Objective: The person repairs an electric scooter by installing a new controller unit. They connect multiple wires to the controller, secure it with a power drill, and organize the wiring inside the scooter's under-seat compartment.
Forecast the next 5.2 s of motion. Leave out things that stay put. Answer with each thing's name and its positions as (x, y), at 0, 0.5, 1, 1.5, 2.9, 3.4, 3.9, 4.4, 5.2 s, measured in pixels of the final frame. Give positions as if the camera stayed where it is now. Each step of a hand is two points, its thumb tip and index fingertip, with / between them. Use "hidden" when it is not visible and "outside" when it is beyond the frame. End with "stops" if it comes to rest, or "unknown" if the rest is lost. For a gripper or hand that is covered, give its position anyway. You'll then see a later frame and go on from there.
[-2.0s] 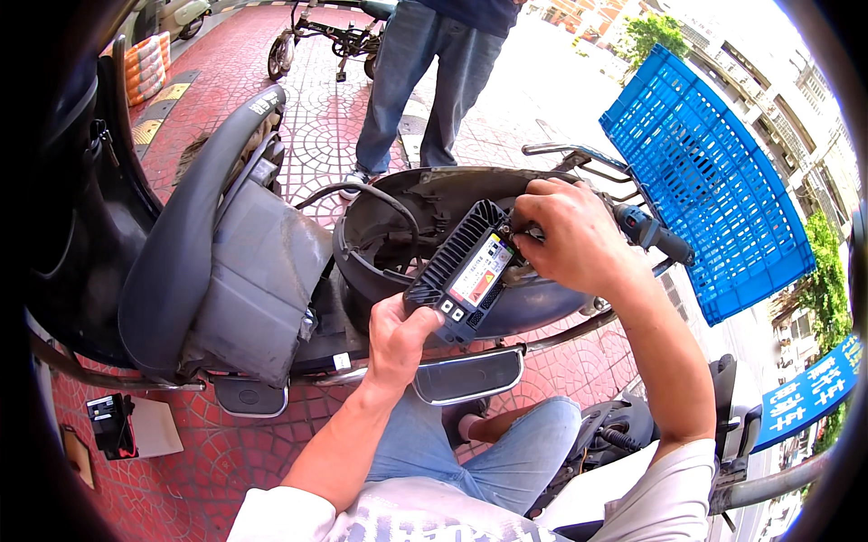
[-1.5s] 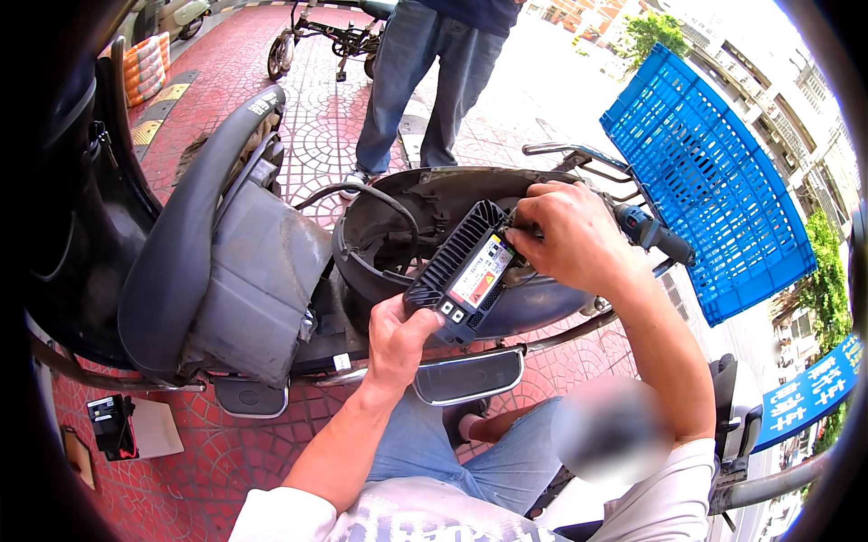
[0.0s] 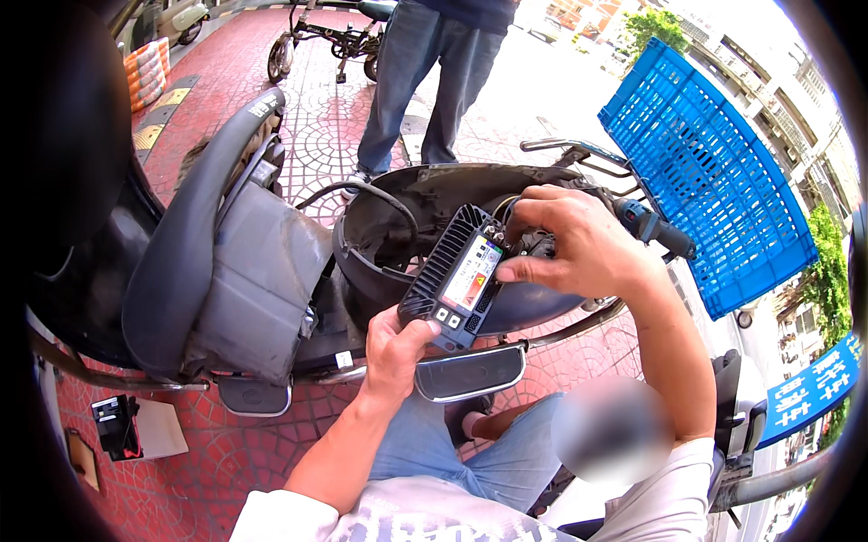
bundle of colored wires: (506, 205) (502, 206) (524, 203) (524, 203) (524, 203) (524, 203) (524, 203) (512, 205) (494, 208)
left hand: (431, 326)/(447, 312) (434, 337)/(438, 329) (437, 331)/(442, 353) (424, 329)/(445, 337) (428, 327)/(439, 346) stops
right hand: (516, 262)/(527, 235) (509, 241)/(514, 237) (503, 275)/(496, 238) (429, 404)/(424, 387) (464, 406)/(459, 394) (482, 397)/(471, 387) (514, 364)/(502, 348) (527, 271)/(509, 266) (517, 273)/(505, 265)

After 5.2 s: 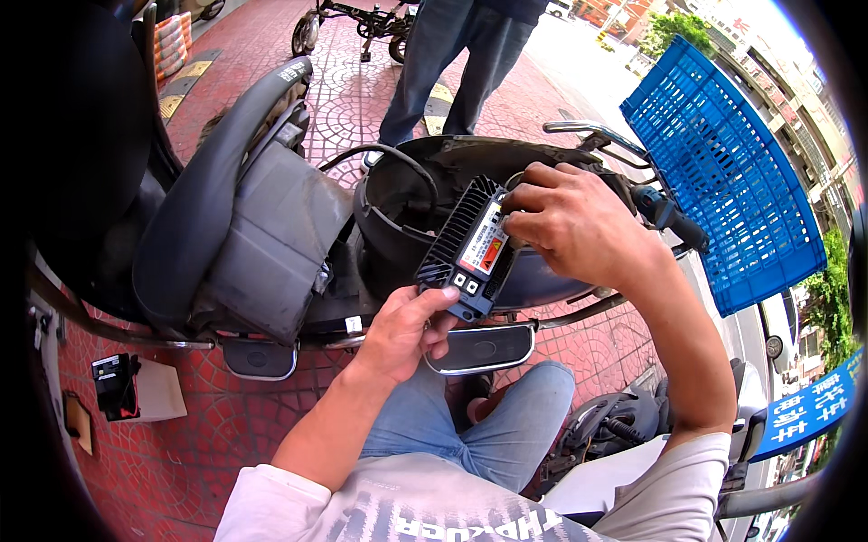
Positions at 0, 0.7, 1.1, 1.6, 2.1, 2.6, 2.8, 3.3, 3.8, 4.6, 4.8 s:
bundle of colored wires: (515, 179) hidden hidden hidden (523, 178) (533, 175) stops
right hand: (535, 241)/(524, 231) (527, 221)/(522, 207) (542, 210)/(537, 193) (533, 221)/(533, 203) (536, 223)/(535, 207) (544, 228)/(540, 217) (543, 231)/(539, 219) (543, 228)/(542, 221) stops

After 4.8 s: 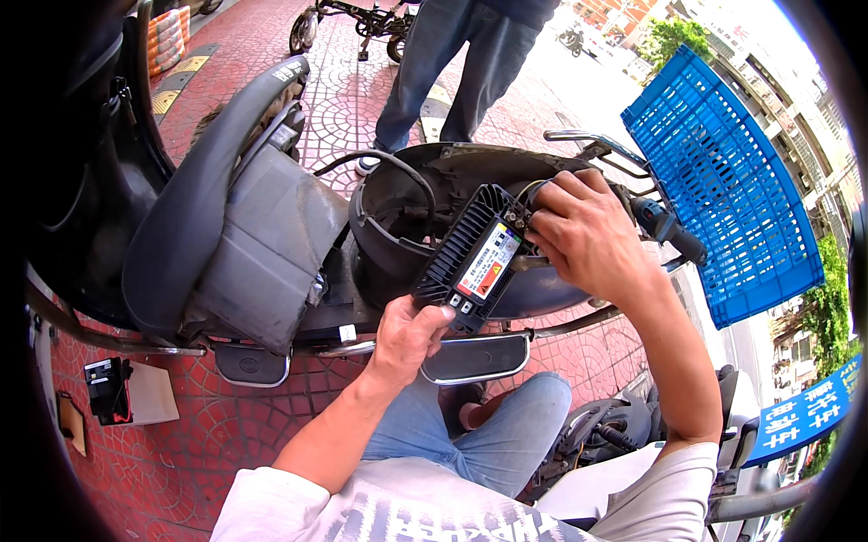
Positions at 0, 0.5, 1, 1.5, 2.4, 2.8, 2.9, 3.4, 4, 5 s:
black finned controller unit: (476, 257) (473, 257) (482, 262) (505, 294) (519, 287) (515, 285) (518, 287) (512, 291) stops
blue cordless power drill: (658, 221) (658, 221) (658, 221) (658, 221) (654, 224) (682, 210) (730, 233) (628, 390) (617, 371) (613, 379)
bundle of colored wires: (533, 184) (532, 187) (552, 193) (552, 193) (554, 203) (550, 200) (556, 202) (554, 204) (557, 208) (559, 213)
left hand: (446, 309)/(451, 315) (446, 310)/(450, 315) (460, 326)/(458, 331) (470, 218)/(454, 246) (540, 226)/(532, 244) (539, 228)/(524, 246) (541, 231)/(526, 247) (538, 244)/(521, 247) (538, 252)/(519, 249) (537, 256)/(514, 248)
right hand: (543, 236)/(548, 233) (534, 235)/(546, 231) (537, 310)/(538, 297) (522, 338)/(508, 309) (672, 246)/(671, 217) (688, 231)/(699, 203) (711, 259)/(728, 236) (593, 406)/(626, 372) (585, 396)/(609, 372) (587, 402)/(596, 367)

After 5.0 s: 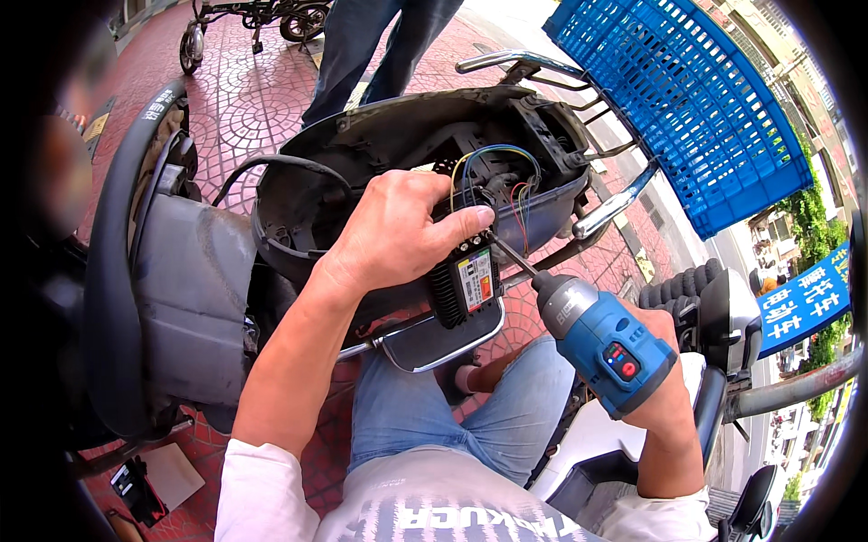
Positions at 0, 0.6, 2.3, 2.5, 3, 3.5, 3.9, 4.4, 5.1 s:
blue cordless power drill: (606, 344) (589, 348) (584, 356) (564, 366) (574, 372) (576, 366) stops
bundle of colored wires: (496, 153) (497, 147) (492, 141) (490, 141) (485, 138) (486, 139) (491, 140) (490, 135) (491, 132)
left hand: (481, 217)/(451, 211) (484, 201)/(455, 219) (486, 207)/(457, 208) (484, 206)/(457, 209) (482, 201)/(452, 208) (487, 207)/(452, 208) (483, 207)/(452, 209) (455, 204)/(450, 205) (467, 201)/(450, 198)
right hand: (581, 373)/(584, 334) (563, 374)/(577, 330) (573, 365)/(573, 314) (581, 360)/(580, 314) (561, 377)/(574, 345) (577, 371)/(594, 327) (568, 372)/(582, 323) (566, 372)/(592, 329) (567, 371)/(585, 314)

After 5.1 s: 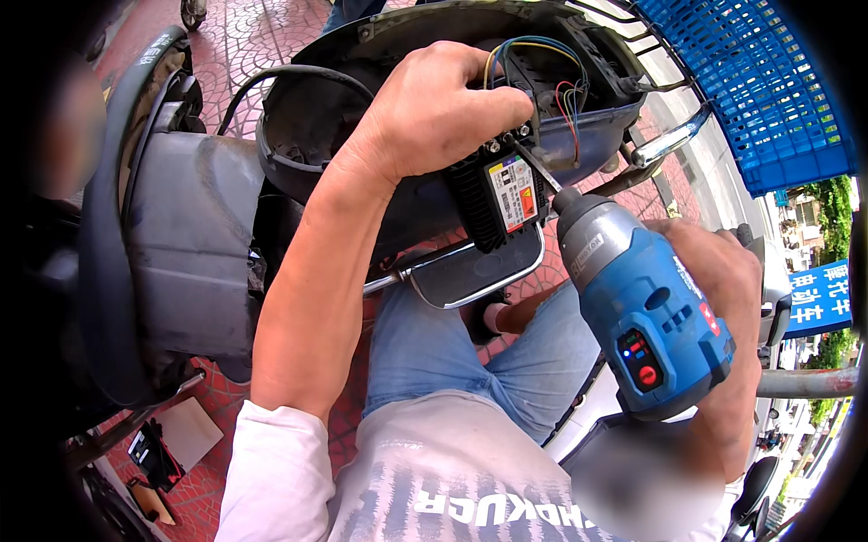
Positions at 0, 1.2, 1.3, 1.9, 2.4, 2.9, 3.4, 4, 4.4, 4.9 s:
blue cordless power drill: (643, 306) (626, 321) (631, 317) (637, 307) (634, 311) (635, 313) (636, 307) (606, 301) (592, 329) (671, 72)
bundle of colored wires: (536, 42) (533, 45) (534, 45) (534, 45) (541, 48) (540, 41) (541, 43) (540, 54) (538, 54) (544, 61)
left hand: (515, 106)/(492, 107) (529, 122)/(500, 118) (532, 123)/(503, 119) (533, 127)/(511, 121) (526, 135)/(512, 121) (533, 130)/(517, 114) (533, 129)/(515, 115) (520, 132)/(505, 116) (523, 138)/(515, 124) (525, 140)/(517, 121)
right hand: (631, 317)/(652, 249) (613, 322)/(625, 265) (616, 323)/(627, 265) (629, 326)/(651, 260) (629, 323)/(649, 261) (626, 326)/(651, 255) (630, 316)/(652, 253) (620, 312)/(653, 284) (634, 334)/(651, 250) (680, 109)/(680, 78)

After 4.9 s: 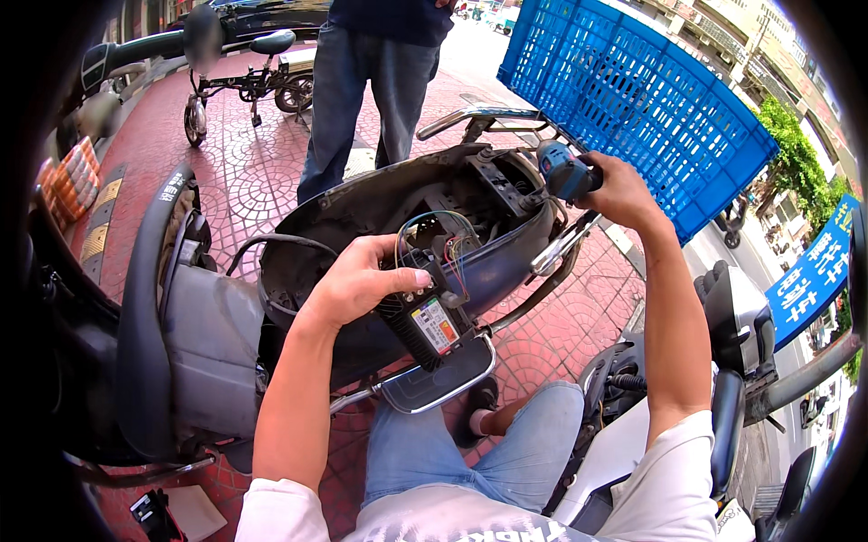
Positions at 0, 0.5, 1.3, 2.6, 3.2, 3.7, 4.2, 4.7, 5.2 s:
black finned controller unit: (426, 316) (429, 313) (425, 331) (416, 287) (412, 198) (430, 224) (428, 188) (427, 191) (391, 215)
blue cordless power drill: (567, 172) (540, 182) (535, 185) hidden (536, 154) stops
bundle of colored wires: (437, 217) (431, 218) (414, 230) (439, 207) hidden hidden hidden hidden (430, 158)
left hand: (427, 282)/(428, 266) (423, 296)/(415, 269) (408, 293)/(408, 298) (386, 304)/(393, 323) (379, 179)/(374, 206) (355, 250)/(400, 259) (409, 275)/(415, 291) (377, 243)/(399, 251) (364, 212)/(370, 231)
right hand: (579, 203)/(578, 173) (575, 188)/(563, 156) (569, 192)/(554, 158) (448, 225)/(449, 222) (425, 177)/(400, 196) (393, 187)/(426, 203) (418, 144)/(436, 163) (410, 154)/(437, 170) (431, 200)/(436, 198)

